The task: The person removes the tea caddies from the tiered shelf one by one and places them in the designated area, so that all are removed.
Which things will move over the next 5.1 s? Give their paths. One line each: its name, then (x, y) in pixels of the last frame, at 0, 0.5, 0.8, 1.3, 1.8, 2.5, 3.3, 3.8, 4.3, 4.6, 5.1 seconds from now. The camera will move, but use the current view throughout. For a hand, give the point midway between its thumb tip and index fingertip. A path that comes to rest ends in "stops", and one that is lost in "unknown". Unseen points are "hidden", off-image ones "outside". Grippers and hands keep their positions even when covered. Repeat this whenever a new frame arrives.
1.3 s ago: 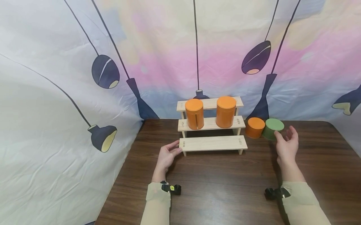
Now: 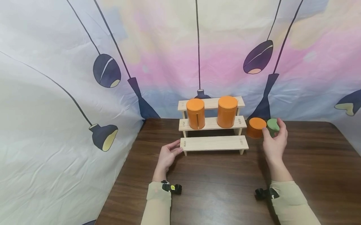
right hand: (269, 122) (251, 120) (239, 119) (232, 118) (228, 114) (226, 108) (223, 108) stops

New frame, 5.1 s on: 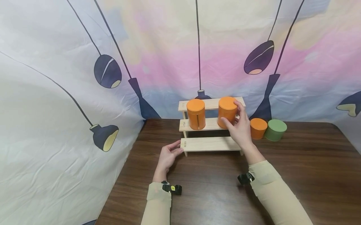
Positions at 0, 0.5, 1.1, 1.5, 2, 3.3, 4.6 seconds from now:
tall orange tea caddy: (227, 112) (228, 114) (231, 118) (239, 120) (253, 121) (289, 124) (309, 129)
right hand: (224, 110) (225, 112) (230, 117) (240, 117) (250, 120) (288, 124) (311, 128)

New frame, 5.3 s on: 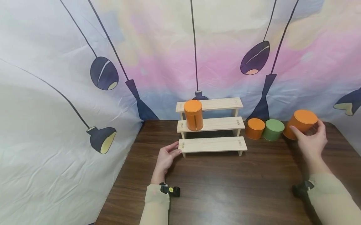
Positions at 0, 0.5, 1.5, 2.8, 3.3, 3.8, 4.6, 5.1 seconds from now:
right hand: (300, 122) (297, 121) (295, 123) (298, 124) (307, 124) (309, 125) (269, 118) (249, 119)

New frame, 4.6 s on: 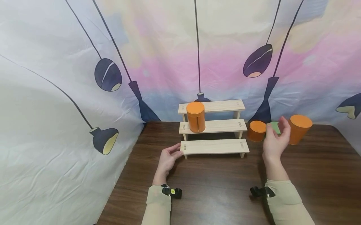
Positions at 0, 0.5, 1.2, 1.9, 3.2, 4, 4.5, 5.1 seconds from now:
right hand: (272, 120) (251, 121) (221, 121) (201, 119) (193, 114) stops

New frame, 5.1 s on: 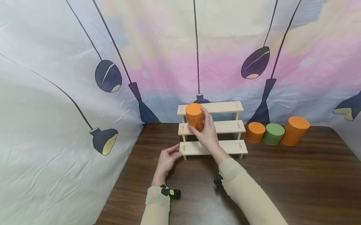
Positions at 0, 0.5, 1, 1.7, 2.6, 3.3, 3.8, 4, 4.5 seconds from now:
tall orange tea caddy: (195, 118) (195, 119) (195, 119) (205, 120) (218, 120) (230, 121) (244, 124) (250, 126) (277, 130)
right hand: (190, 117) (190, 117) (192, 117) (203, 117) (216, 118) (230, 120) (245, 124) (252, 126) (280, 131)

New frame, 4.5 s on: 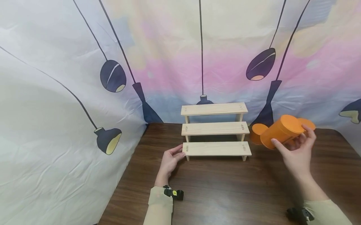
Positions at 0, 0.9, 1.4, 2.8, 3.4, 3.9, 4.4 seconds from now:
tall orange tea caddy: (283, 132) (334, 138) (336, 140) (325, 135) stops
right hand: (285, 133) (335, 140) (336, 140) (326, 133) (323, 135) stops

